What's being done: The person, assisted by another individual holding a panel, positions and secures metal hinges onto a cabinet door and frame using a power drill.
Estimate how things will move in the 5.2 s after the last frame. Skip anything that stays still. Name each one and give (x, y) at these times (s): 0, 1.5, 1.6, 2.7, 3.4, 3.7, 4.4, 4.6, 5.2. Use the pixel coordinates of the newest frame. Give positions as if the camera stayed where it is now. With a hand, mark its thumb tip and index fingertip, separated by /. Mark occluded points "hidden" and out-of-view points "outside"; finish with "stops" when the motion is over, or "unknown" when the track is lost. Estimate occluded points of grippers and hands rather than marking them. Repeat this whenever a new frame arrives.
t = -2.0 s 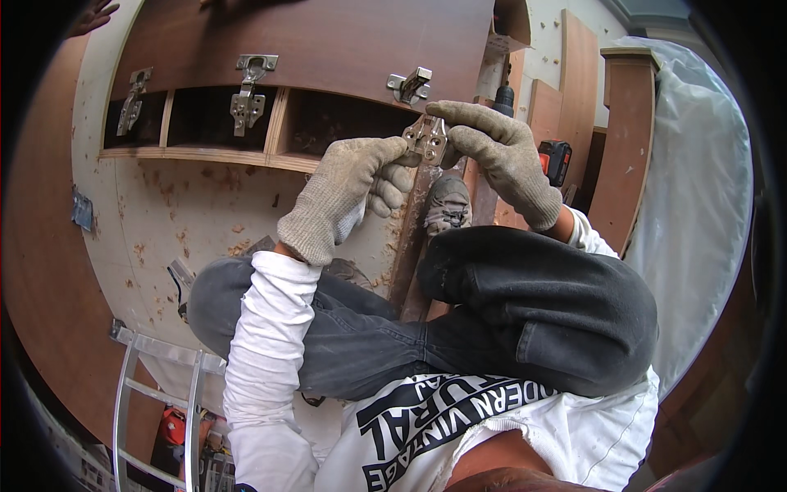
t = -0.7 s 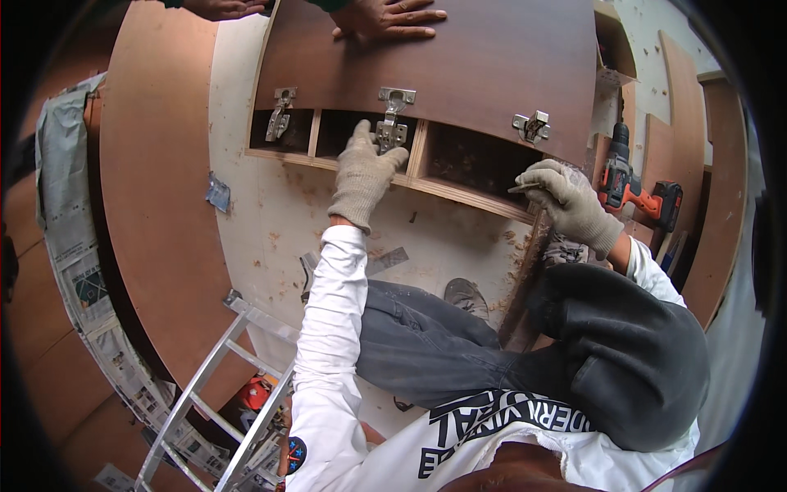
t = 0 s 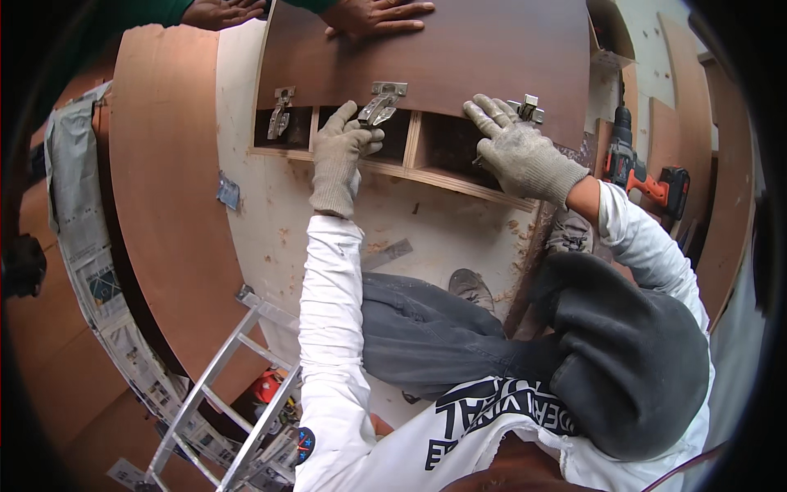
metal hinge mounting plate: (481, 160) (533, 142) (537, 141) (542, 122) (541, 134) (544, 115) (533, 102) (534, 107) (534, 109)
metal cabinet hinge: (381, 106) (382, 96) (388, 90) (380, 86) stops
left hand: (373, 131)/(355, 110) (447, 95)/(398, 97) (454, 92)/(403, 93) (537, 137)/(536, 147) (533, 134)/(539, 133) (512, 132)/(512, 137) (501, 120)/(500, 118) (510, 107)/(504, 89) (517, 102)/(517, 90)
right hand: (482, 157)/(488, 148) (538, 150)/(532, 142) (540, 148)/(534, 140) (553, 136)/(548, 116) (558, 134)/(553, 121) (558, 126)/(556, 114) (554, 110)/(549, 97) (551, 107)/(546, 81) (545, 114)/(544, 88)

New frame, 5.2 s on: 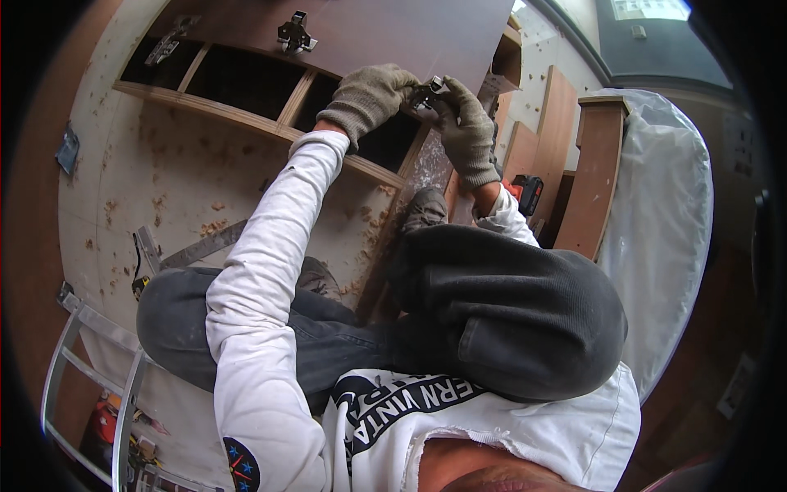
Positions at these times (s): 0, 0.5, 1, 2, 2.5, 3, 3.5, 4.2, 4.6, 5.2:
metal hinge mounting plate: (427, 98) (423, 98) (432, 100) (428, 101) (415, 121) (424, 111) (418, 116) (408, 107) (406, 106) (401, 114)
metal cabinet hinge: (433, 89) (429, 89) (434, 90) (430, 88) (421, 91) (421, 91) (421, 91) (414, 95) stops
left hand: (411, 90)/(414, 81) (413, 90)/(412, 83) (413, 97)/(416, 93) (424, 114)/(416, 85) (420, 140)/(423, 94) (430, 134)/(434, 128) (400, 116)/(404, 108) (387, 102)/(396, 91) (386, 102)/(395, 91) (378, 107)/(393, 96)
right hand: (436, 104)/(447, 82) (439, 106)/(449, 80) (443, 111)/(451, 87) (447, 113)/(453, 94) (419, 136)/(422, 123) (434, 127)/(430, 121) (423, 132)/(428, 125) (422, 123)/(427, 110) (420, 122)/(427, 109) (419, 131)/(422, 114)

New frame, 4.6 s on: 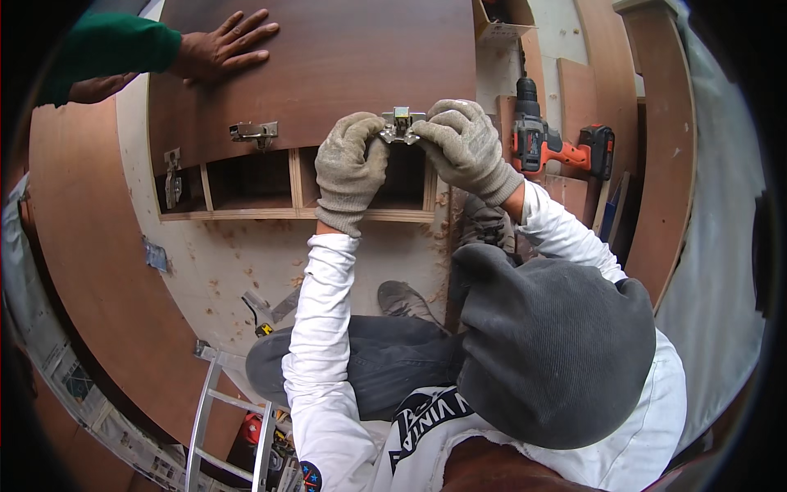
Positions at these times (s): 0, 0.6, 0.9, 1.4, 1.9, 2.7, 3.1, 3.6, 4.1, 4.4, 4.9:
metal hinge mounting plate: (400, 133) (398, 145) (398, 137) (397, 132) (400, 134) (404, 127) (408, 127) (419, 110) (419, 109) (416, 110) (421, 104)
metal cabinet hinge: (401, 118) (400, 123) (400, 122) (400, 122) (400, 121) (407, 115) (411, 109) (420, 96) (419, 95) hidden hidden
left hand: (378, 137)/(379, 123) (373, 146)/(379, 131) (376, 143)/(378, 125) (379, 138)/(381, 120) (379, 137)/(380, 121) (383, 131)/(385, 116) (388, 129)/(393, 108) (409, 122)/(413, 93) (412, 117)/(412, 94) (423, 111)/(413, 93) (421, 109)/(412, 93)
right hand: (425, 140)/(420, 130) (430, 149)/(418, 137) (422, 149)/(417, 134) (421, 143)/(421, 127) (419, 142)/(415, 121) (425, 133)/(421, 118) (426, 125)/(424, 114) (427, 119)/(429, 109) (425, 100)/(421, 87) (412, 103)/(402, 90) (419, 96)/(403, 85)

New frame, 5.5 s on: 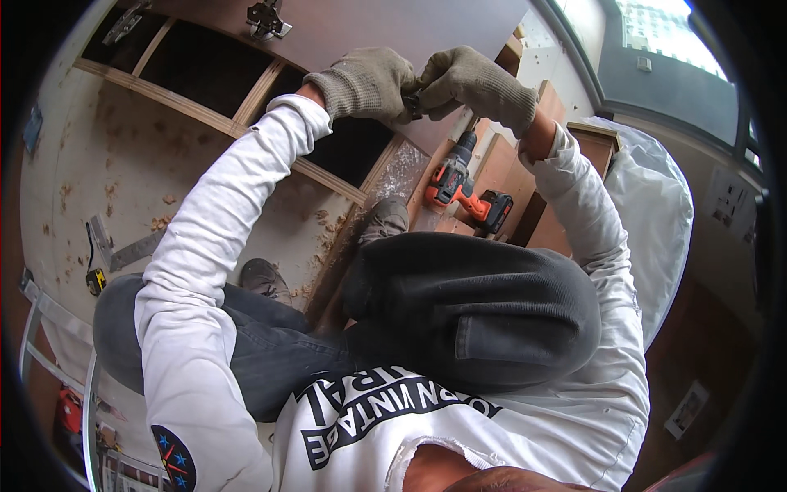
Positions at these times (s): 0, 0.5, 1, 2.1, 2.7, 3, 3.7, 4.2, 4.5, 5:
metal hinge mounting plate: (413, 105) (413, 96) (399, 89) (397, 101) (399, 108) (392, 107) (401, 96) (401, 101) (403, 98) (392, 112)
left hand: (402, 109)/(401, 93) (403, 110)/(400, 90) (404, 107)/(417, 80) (390, 106)/(398, 91) (368, 102)/(386, 100) (362, 98)/(364, 95) (378, 89)/(371, 82) (390, 104)/(400, 92) (380, 102)/(401, 87) (363, 105)/(382, 88)
right hand: (426, 98)/(424, 87) (420, 110)/(425, 88) (411, 100)/(420, 82) (410, 116)/(415, 117) (404, 123)/(408, 113) (402, 117)/(408, 113) (404, 110)/(415, 110) (407, 114)/(418, 116) (411, 114)/(418, 117) (410, 133)/(411, 114)

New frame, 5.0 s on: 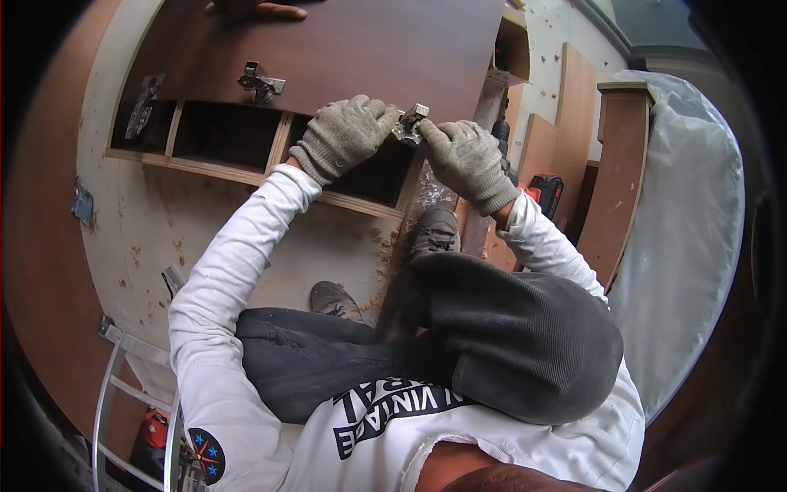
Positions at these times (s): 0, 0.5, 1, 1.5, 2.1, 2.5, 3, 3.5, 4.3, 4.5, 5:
metal hinge mounting plate: (407, 129) (396, 139) (388, 146) (396, 143) (399, 138) (396, 145) (398, 139) (404, 139) stops
metal cabinet hinge: (417, 113) (402, 124) (399, 127) (404, 128) (405, 127) (403, 126) (405, 128) (413, 125) stops
left hand: (380, 129)/(391, 109) (364, 136)/(387, 113) (354, 143)/(383, 118) (366, 137)/(389, 116) (372, 142)/(390, 118) (363, 140)/(391, 118) (366, 139)/(392, 118) (375, 133)/(394, 116) (380, 130)/(384, 125) (374, 130)/(393, 117) (383, 140)/(394, 118)
right hand: (430, 145)/(426, 126) (416, 152)/(419, 130) (415, 160)/(413, 139) (411, 158)/(416, 138) (413, 152)/(418, 133) (417, 162)/(414, 142) (414, 156)/(417, 132) (417, 154)/(421, 136) (421, 148)/(422, 131) stops

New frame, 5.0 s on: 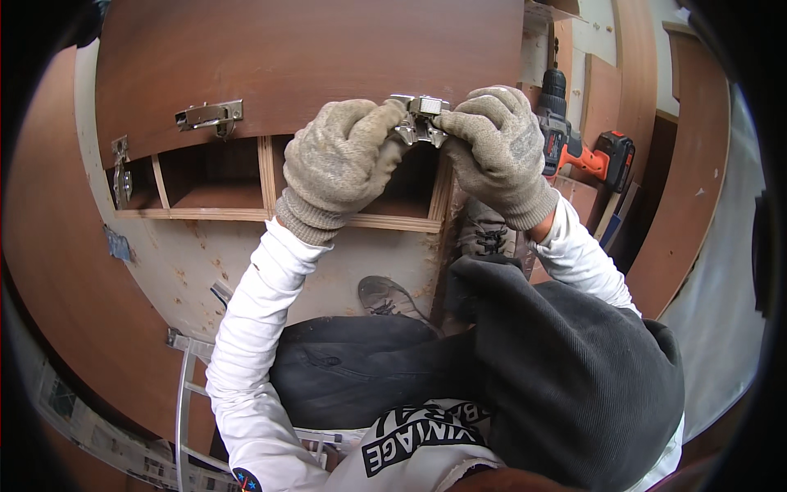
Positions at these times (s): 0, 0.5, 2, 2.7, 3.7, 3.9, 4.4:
metal hinge mounting plate: (421, 129) (428, 122) (454, 84) (465, 74) (469, 63) (468, 61) (457, 65)
metal cabinet hinge: (427, 106) (434, 108) (455, 72) (469, 60) (467, 45) (464, 43) (455, 43)
brown cabinet door panel: (307, 55) (307, 55) (289, 32) (277, 21) (229, 17) (224, 13) (240, 11)
left hand: (392, 138)/(399, 109) (389, 123)/(399, 111) (463, 99)/(462, 51) (464, 88)/(466, 53) (479, 82)/(472, 44) (478, 80)/(470, 43) (467, 78)/(464, 39)
right hand: (448, 136)/(442, 120) (454, 134)/(448, 121) (471, 91)/(456, 55) (472, 94)/(478, 50) (503, 51)/(487, 43) (499, 43)/(485, 34) (500, 223)/(503, 217)

